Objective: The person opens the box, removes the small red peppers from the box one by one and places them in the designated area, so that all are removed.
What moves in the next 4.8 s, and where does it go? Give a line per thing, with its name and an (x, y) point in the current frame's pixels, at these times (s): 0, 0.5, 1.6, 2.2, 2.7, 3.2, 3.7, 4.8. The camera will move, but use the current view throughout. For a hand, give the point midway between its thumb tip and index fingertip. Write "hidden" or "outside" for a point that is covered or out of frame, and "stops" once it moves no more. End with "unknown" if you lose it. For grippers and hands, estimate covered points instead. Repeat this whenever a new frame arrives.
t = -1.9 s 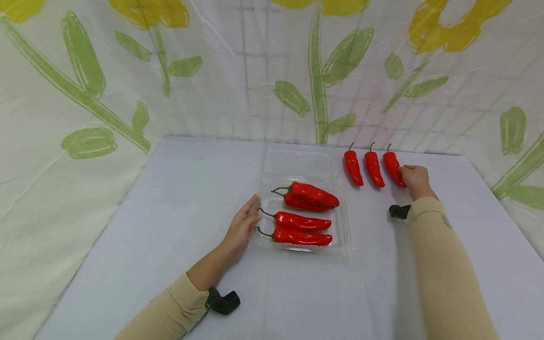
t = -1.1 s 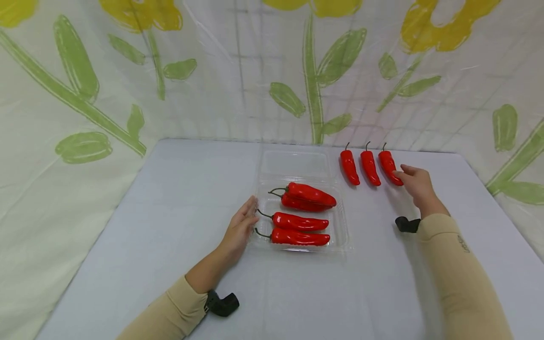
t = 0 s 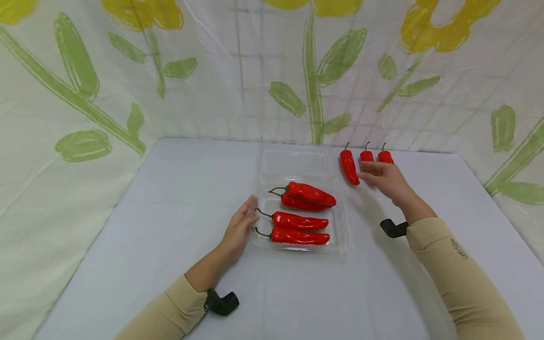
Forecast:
small red pepper: (309, 193) (309, 193) (305, 202) (302, 204) (299, 203) (301, 201) (301, 205) (322, 189)
right hand: (357, 168) (333, 174) (302, 198) (303, 214) (297, 207) (296, 204) (295, 209) (326, 193)

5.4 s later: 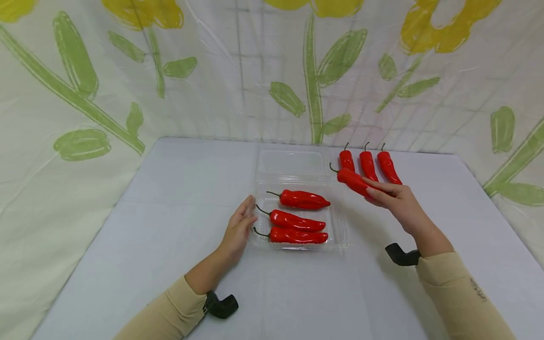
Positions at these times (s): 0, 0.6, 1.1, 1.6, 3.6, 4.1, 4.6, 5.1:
small red pepper: (356, 183) (386, 178) (405, 166) (414, 154) (402, 167) stops
right hand: (364, 186) (390, 175) (405, 161) (416, 150) (408, 168) unknown

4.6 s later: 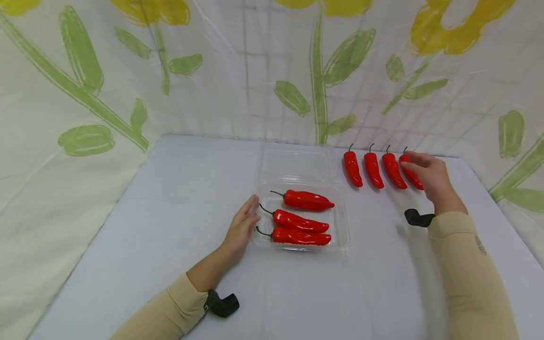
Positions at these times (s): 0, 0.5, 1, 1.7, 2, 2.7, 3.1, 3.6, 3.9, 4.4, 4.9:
right hand: (401, 155) (375, 165) (341, 179) (300, 204) (289, 220) (287, 238) (288, 243) (287, 241) (286, 238) (283, 232) (287, 229)

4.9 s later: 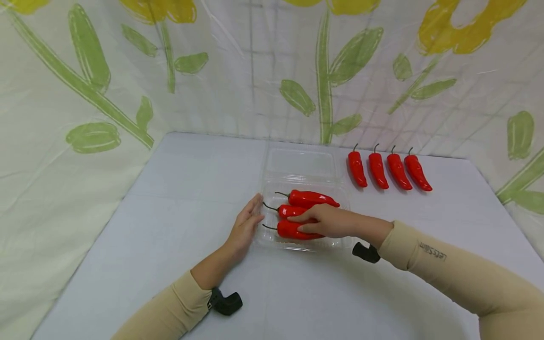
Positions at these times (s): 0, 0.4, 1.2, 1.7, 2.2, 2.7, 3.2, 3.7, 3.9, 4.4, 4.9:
small red pepper: (303, 231) (304, 232) (321, 236) (342, 236) (366, 218) (377, 216) (371, 220) (366, 222) (367, 223) (368, 224) (369, 232)
right hand: (291, 229) (294, 229) (316, 230) (338, 227) (367, 205) (379, 204) (373, 212) (369, 215) (370, 214) stops

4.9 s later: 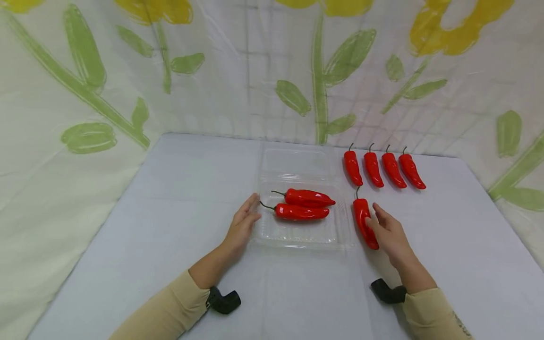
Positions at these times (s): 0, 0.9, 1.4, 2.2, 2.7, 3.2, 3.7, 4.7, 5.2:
small red pepper: (301, 212) (301, 212) (301, 212) (300, 213) (298, 218) (298, 218) (298, 216) (308, 214) (330, 210)
right hand: (366, 208) (334, 194) (311, 201) (297, 209) (290, 215) (286, 215) (287, 214) (304, 211) (327, 205)

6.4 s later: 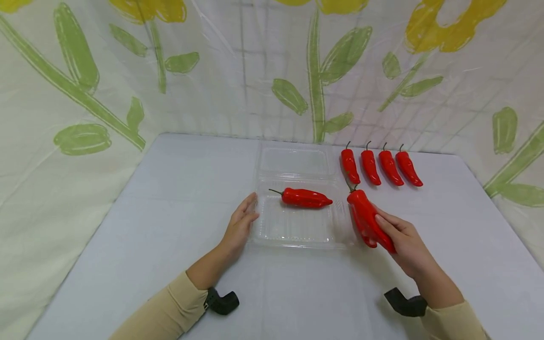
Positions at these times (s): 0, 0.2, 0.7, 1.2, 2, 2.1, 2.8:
small red pepper: (371, 218) (377, 218) (393, 215) (395, 215) (384, 218) stops
right hand: (370, 211) (377, 209) (394, 207) (395, 208) (388, 214) (388, 215) (393, 215)

